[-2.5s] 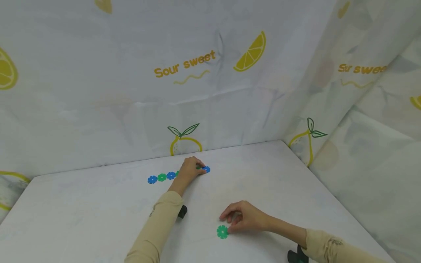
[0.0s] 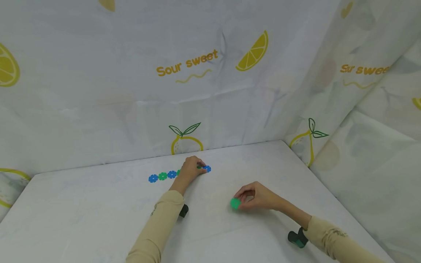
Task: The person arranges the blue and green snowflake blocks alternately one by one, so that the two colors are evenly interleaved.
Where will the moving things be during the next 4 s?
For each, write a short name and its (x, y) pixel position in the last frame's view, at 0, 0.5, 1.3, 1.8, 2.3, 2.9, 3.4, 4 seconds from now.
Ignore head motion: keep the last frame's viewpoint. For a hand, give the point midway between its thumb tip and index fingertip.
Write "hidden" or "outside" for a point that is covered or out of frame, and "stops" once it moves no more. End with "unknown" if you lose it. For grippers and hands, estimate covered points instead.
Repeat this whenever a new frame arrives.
green snowflake block: (236, 204) (239, 187) (229, 172) (223, 167) (218, 167) (215, 166) stops
right hand: (243, 205) (246, 188) (236, 173) (230, 168) (225, 166) stops

